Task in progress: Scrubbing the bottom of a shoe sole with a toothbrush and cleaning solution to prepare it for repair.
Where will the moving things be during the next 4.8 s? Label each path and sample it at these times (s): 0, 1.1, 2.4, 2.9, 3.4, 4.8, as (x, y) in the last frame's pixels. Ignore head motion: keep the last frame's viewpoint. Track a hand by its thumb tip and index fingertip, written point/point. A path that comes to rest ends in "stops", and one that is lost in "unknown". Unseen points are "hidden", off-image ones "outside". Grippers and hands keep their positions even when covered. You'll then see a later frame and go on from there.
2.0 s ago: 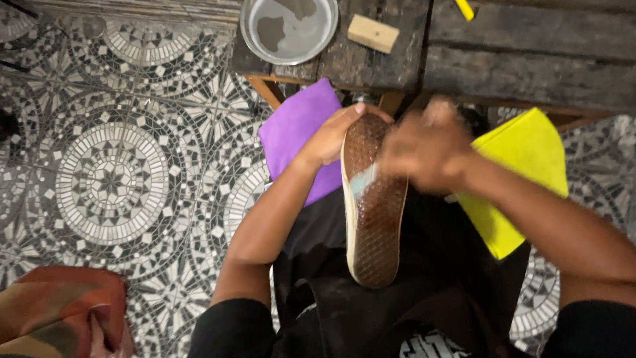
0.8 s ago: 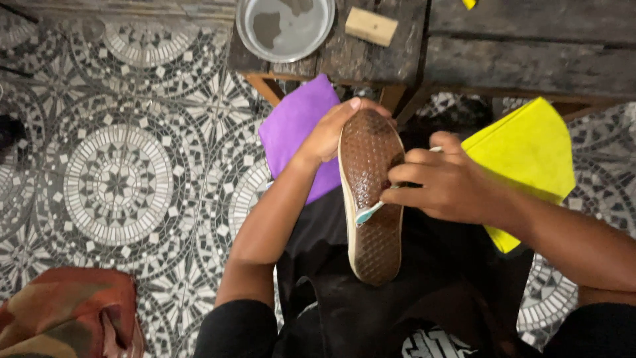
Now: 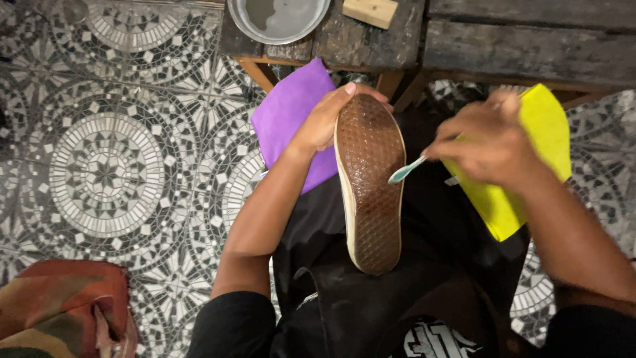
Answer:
white and teal toothbrush: (418, 162) (401, 193) (373, 184) (361, 146) (356, 188) (420, 175)
right hand: (448, 154)/(429, 154) (424, 173)/(408, 185) (413, 117)/(397, 120) (372, 131)/(373, 132) (370, 166)/(363, 173) (450, 157)/(426, 161)

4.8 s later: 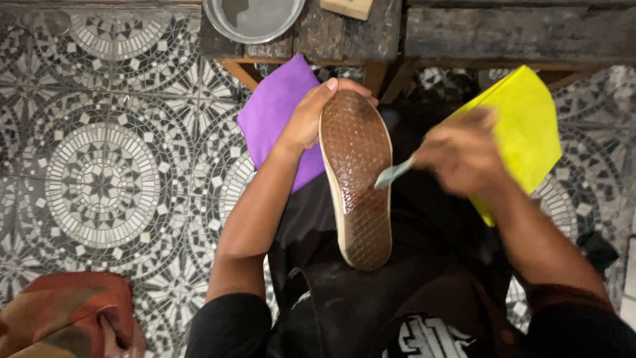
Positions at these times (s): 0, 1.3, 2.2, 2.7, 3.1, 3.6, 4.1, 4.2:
white and teal toothbrush: (406, 165) (392, 119) (398, 121) (399, 133) (370, 124) (363, 86) (354, 103) (352, 89)
right hand: (435, 144)/(412, 151) (407, 108)/(400, 112) (419, 122)/(415, 118) (415, 134)/(416, 131) (382, 110)/(379, 113) (376, 71)/(370, 78) (368, 86)/(358, 94) (359, 76)/(359, 78)

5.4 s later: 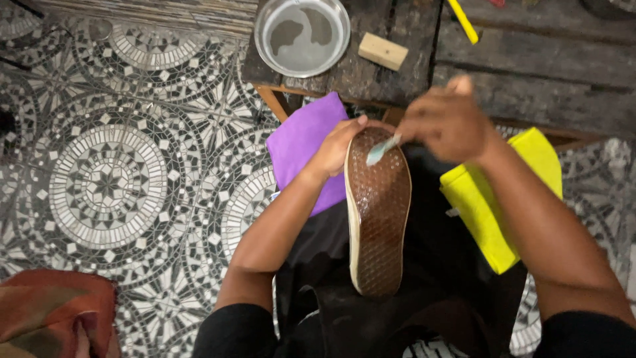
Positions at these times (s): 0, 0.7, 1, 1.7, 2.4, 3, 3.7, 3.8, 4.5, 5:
sneaker with brown waffle sole: (378, 211) (373, 213) (373, 214) (378, 208) (369, 198) (368, 201) (368, 194) (369, 194) (373, 178) (367, 162)
white and teal toothbrush: (391, 143) (411, 182) (413, 186) (400, 96) (315, 25) (314, 28) outside (318, 9) outside outside
left hand: (366, 115)/(390, 125) (364, 118)/(392, 130) (364, 118)/(392, 131) (366, 110)/(392, 127) (358, 103)/(384, 120) (358, 105)/(385, 118) (356, 105)/(385, 118) (356, 104)/(386, 118) (363, 103)/(389, 117) (352, 99)/(381, 117)
right hand: (412, 127)/(400, 133) (434, 162)/(422, 174) (436, 171)/(423, 180) (417, 87)/(410, 91) (333, 14)/(325, 25) (319, 23)/(328, 25) outside (330, 5)/(331, 7) outside outside

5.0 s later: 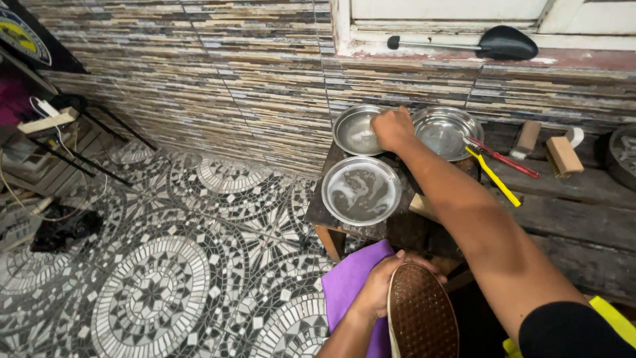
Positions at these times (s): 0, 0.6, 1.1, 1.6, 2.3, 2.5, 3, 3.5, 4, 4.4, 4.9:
sneaker with brown waffle sole: (422, 316) (421, 318) (421, 320) (420, 325) outside outside outside outside stops
white and teal toothbrush: (369, 131) (373, 124) (379, 112) (387, 123) (444, 261) (473, 339) outside outside outside outside outside
left hand: (405, 250)/(434, 270) (404, 251)/(433, 269) (404, 251)/(433, 269) (404, 252)/(432, 268) (407, 259)/(430, 264) (408, 261)/(437, 272) (413, 266)/(444, 286) (417, 270)/(447, 289) (423, 270)/(450, 291) (422, 273)/(449, 294) (425, 276)/(451, 296)
right hand: (388, 135)/(377, 138) (393, 134)/(380, 133) (391, 117)/(387, 122) (395, 127)/(392, 125) (465, 267)/(459, 261) (495, 338)/(483, 336) outside outside outside outside outside

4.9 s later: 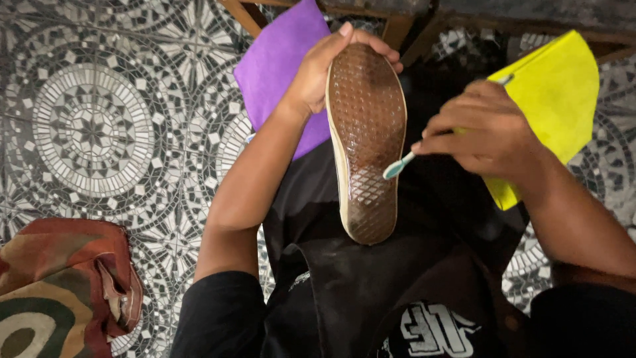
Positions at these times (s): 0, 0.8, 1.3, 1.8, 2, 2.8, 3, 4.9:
white and teal toothbrush: (409, 156) (404, 175) (403, 168) (414, 137) (402, 173) (402, 165) (413, 146) (389, 170)
left hand: (353, 27)/(388, 53) (353, 26)/(386, 54) (352, 27)/(384, 52) (339, 15)/(379, 44) (334, 16)/(371, 44) (331, 36)/(371, 37) (325, 34)/(366, 37) (345, 32)/(378, 48)
right hand: (438, 131)/(415, 149) (439, 169)/(408, 173) (419, 157)/(409, 163) (427, 126)/(419, 126) (427, 163)/(409, 167) (415, 154)/(408, 168) (420, 135)/(423, 138) (401, 157)/(421, 159)

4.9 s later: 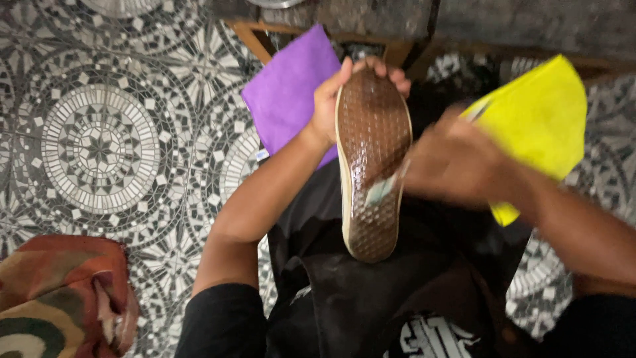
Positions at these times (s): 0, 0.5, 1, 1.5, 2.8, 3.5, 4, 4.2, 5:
white and teal toothbrush: (392, 183) (378, 169) (364, 219) (375, 181) (408, 201) (419, 155) (406, 176) (391, 192) (381, 160)
right hand: (403, 171)/(422, 173) (394, 174)/(381, 175) (382, 199)/(369, 199) (396, 178)/(379, 175) (425, 187)/(417, 184) (437, 148)/(422, 159) (419, 169)/(413, 171) (405, 182)/(394, 184) (405, 149)/(389, 158)

